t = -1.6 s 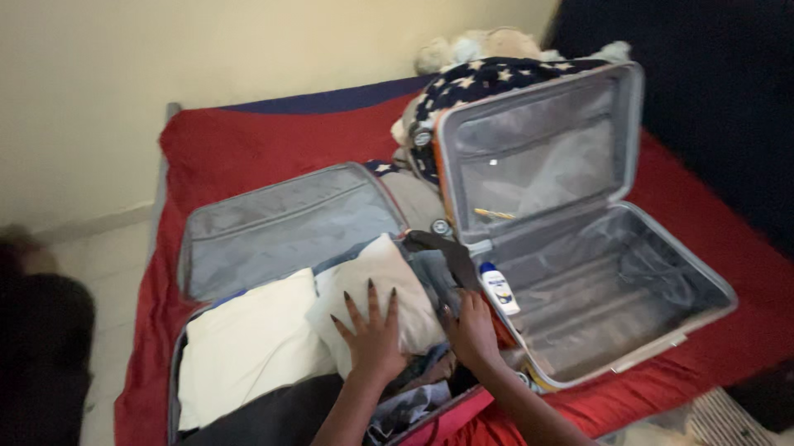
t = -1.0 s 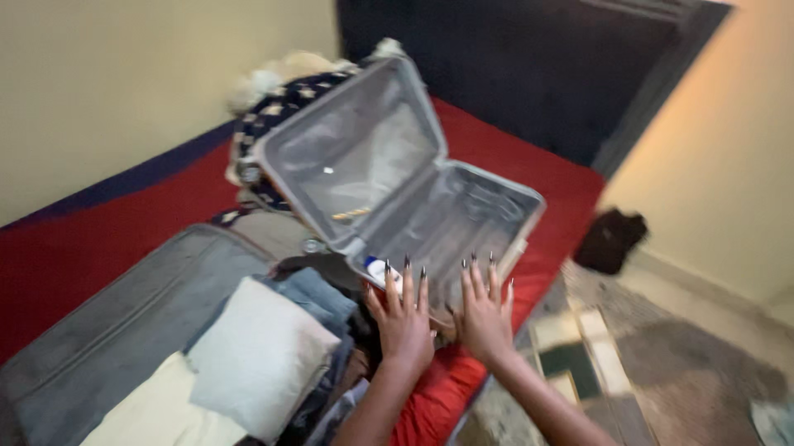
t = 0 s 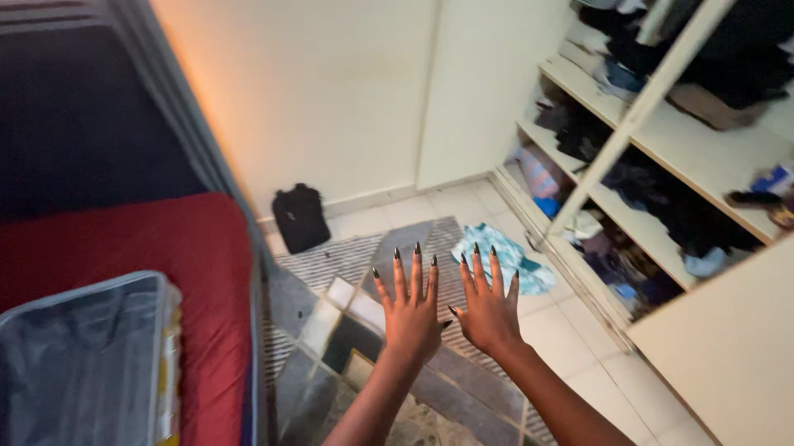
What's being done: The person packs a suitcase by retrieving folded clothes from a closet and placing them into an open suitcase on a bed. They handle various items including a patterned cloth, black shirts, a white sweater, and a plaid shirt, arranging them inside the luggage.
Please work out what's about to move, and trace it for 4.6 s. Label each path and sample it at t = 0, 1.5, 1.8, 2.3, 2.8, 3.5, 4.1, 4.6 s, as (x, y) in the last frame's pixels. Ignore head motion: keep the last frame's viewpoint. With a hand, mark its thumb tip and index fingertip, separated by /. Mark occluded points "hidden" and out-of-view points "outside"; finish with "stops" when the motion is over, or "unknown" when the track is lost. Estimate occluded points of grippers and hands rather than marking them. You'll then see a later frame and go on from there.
teal and white patterned shirt: (502, 260) (502, 260) (502, 260) (502, 260) (496, 271) (567, 213) (676, 201) (645, 213)
left hand: (452, 324)/(433, 264) (484, 220)/(500, 203) (479, 232)/(499, 222) (489, 244)/(508, 241) (501, 244)/(518, 241) (573, 203)/(588, 189) (656, 204)/(675, 203) (731, 207)/(756, 206)
right hand: (456, 313)/(464, 264) (513, 273)/(527, 254) (509, 269)/(518, 248) (505, 275)/(502, 255) (504, 282)/(502, 274) (569, 219)/(571, 221) (710, 193)/(714, 184) (682, 258)/(672, 251)

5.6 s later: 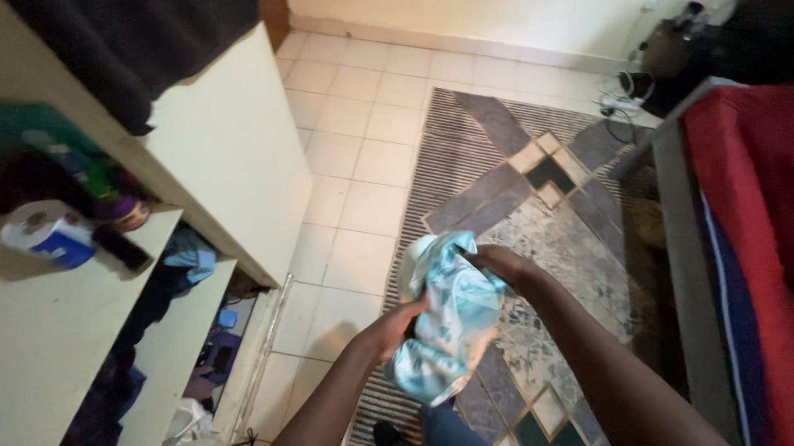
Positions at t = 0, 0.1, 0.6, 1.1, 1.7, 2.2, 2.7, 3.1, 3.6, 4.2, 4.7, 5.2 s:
teal and white patterned shirt: (449, 316) (459, 317) (526, 289) (561, 306) (589, 312) (580, 294) (601, 227) (602, 241) (621, 245) (627, 209) (609, 259) (583, 256)
left hand: (424, 293)/(439, 299) (437, 288)/(453, 292) (461, 262)/(468, 262) (479, 277)/(479, 278) (460, 242)/(455, 242) (466, 227)/(459, 226) (588, 217)/(574, 213) (581, 220)/(595, 174) (583, 227)/(575, 222) (616, 185)/(610, 179) (592, 270)/(580, 257) (601, 235)/(576, 217)
right hand: (465, 257)/(465, 267) (486, 253)/(478, 252) (591, 267)/(563, 273) (643, 284)/(626, 284) (661, 332)/(639, 316) (711, 334)/(692, 332) (623, 250)/(623, 238) (615, 244)/(614, 233) (665, 252)/(680, 237) (625, 221)/(624, 208) (664, 216)/(659, 228) (608, 261)/(586, 251)

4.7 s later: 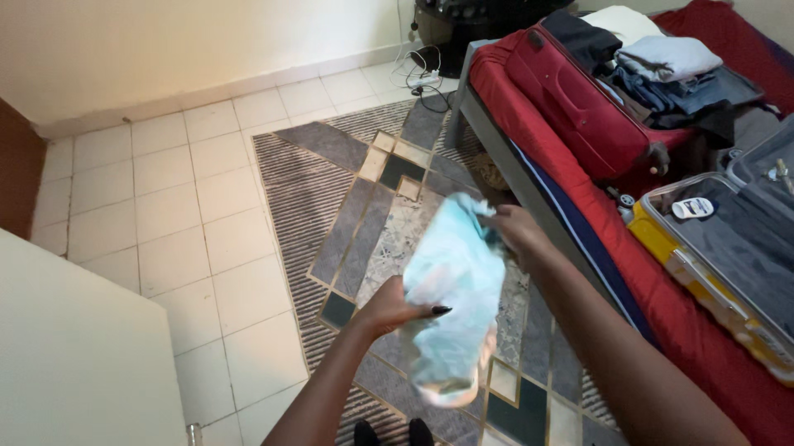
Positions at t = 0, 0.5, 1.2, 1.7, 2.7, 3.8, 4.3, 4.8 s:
teal and white patterned shirt: (453, 295) (433, 298) (495, 212) (566, 160) (597, 86) (623, 134) (659, 62) (659, 62)
left hand: (444, 314)/(433, 298) (436, 273)/(411, 259) (511, 223)/(502, 182) (555, 175)/(554, 124) (589, 88)/(586, 82) (626, 74)/(632, 69) (629, 59)/(655, 43) (610, 63)/(649, 43)
right hand: (479, 219)/(482, 228) (460, 277)/(439, 276) (545, 214)/(508, 203) (566, 180)/(553, 175) (594, 112)/(587, 116) (629, 154)/(629, 157) (642, 91)/(679, 71) (610, 86)/(651, 61)

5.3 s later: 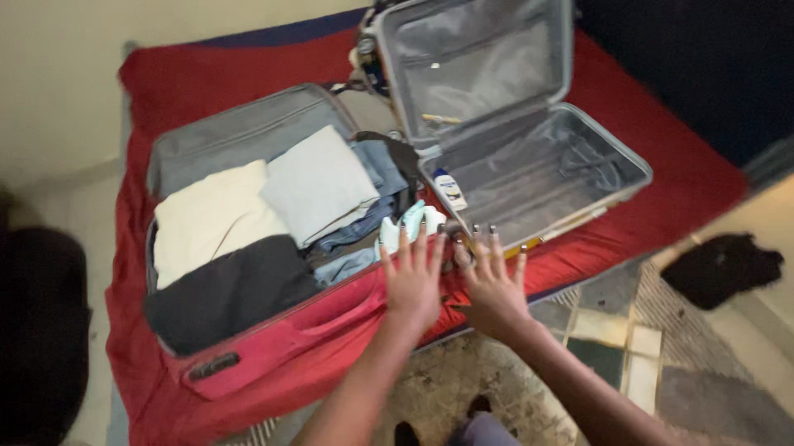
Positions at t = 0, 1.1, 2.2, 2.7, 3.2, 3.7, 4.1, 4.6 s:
left hand: (437, 284)/(439, 229) outside outside outside outside unknown
right hand: (462, 307)/(461, 244) outside outside outside outside unknown

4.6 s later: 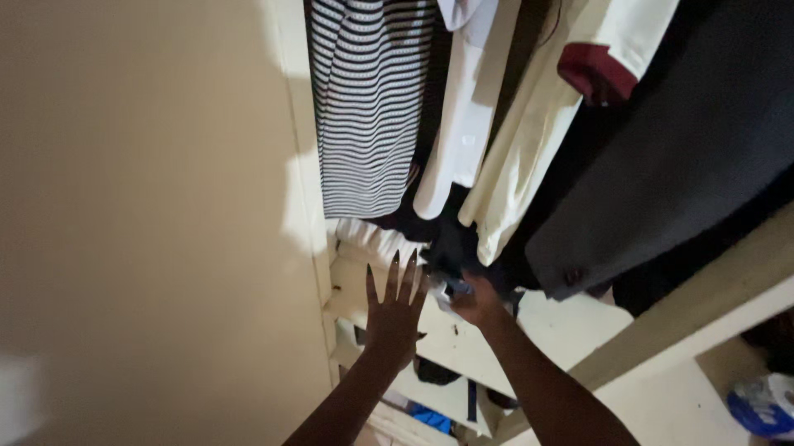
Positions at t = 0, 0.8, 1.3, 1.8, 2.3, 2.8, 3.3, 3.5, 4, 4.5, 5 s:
folded black garment: (465, 254) (465, 240) (467, 239) (466, 238) (489, 251) (487, 355) outside outside outside hidden hidden
left hand: (425, 336)/(425, 272) (439, 315)/(443, 258) (447, 317)/(445, 262) (444, 319)/(445, 264) (468, 354)/(476, 301) (493, 372)/(488, 315) outside outside unknown
right hand: (465, 269)/(457, 271) (485, 266)/(494, 242) (507, 233)/(503, 262) (494, 241)/(492, 251) (518, 264)/(513, 265) (521, 375)/(509, 365) outside outside unknown

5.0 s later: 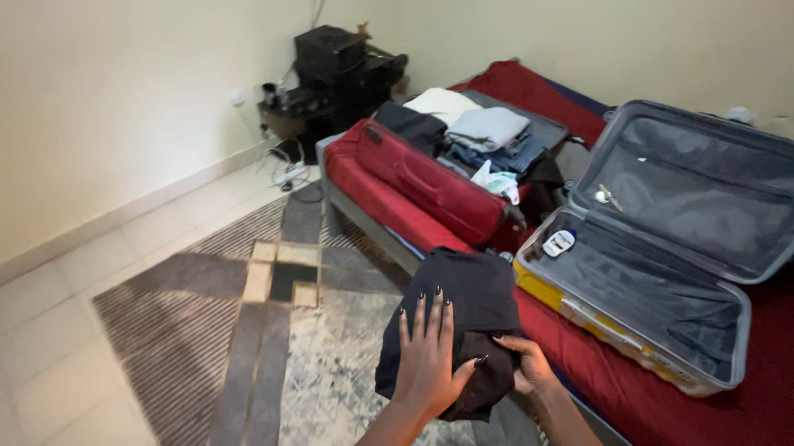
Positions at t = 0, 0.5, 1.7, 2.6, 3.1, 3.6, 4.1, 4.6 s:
folded black garment: (453, 330) (457, 250) (469, 107) (445, 95) (438, 92) (436, 103) stops
left hand: (476, 363)/(445, 301) (470, 267)/(449, 219) (471, 107)/(474, 81) (439, 93)/(445, 76) (457, 105)/(453, 89) (445, 126)/(452, 108) (449, 124)/(453, 106) (456, 127)/(468, 98)
right hand: (501, 340)/(486, 330) (501, 275)/(488, 270) (501, 124)/(487, 126) (445, 122)/(437, 115) (468, 112)/(482, 117) (472, 122)/(491, 112) (473, 129)/(496, 111) (463, 130)/(489, 107)

